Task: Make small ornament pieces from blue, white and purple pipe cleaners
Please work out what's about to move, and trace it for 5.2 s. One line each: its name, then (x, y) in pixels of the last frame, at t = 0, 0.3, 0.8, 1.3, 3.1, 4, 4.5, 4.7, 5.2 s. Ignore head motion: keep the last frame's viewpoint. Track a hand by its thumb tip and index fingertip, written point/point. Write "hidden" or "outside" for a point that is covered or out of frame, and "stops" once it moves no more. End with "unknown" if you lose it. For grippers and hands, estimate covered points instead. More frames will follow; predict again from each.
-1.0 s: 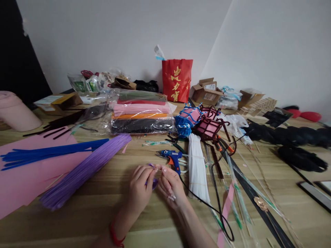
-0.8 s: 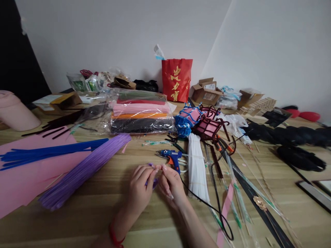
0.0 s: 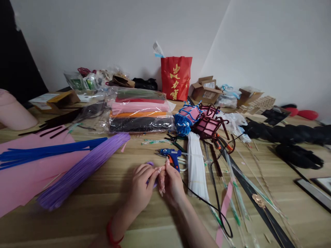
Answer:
purple and white pipe cleaner ornament: (152, 176) (150, 165) (152, 175) (153, 176) (143, 178) (154, 164) (145, 138) (143, 136) (145, 142)
left hand: (157, 172)/(161, 175) (160, 175)/(163, 178) (157, 172)/(160, 176) (159, 173)/(161, 179) (134, 161)/(139, 163) (145, 156)/(149, 155) (137, 134)/(140, 132) (137, 132)/(140, 130) (139, 134)/(143, 130)

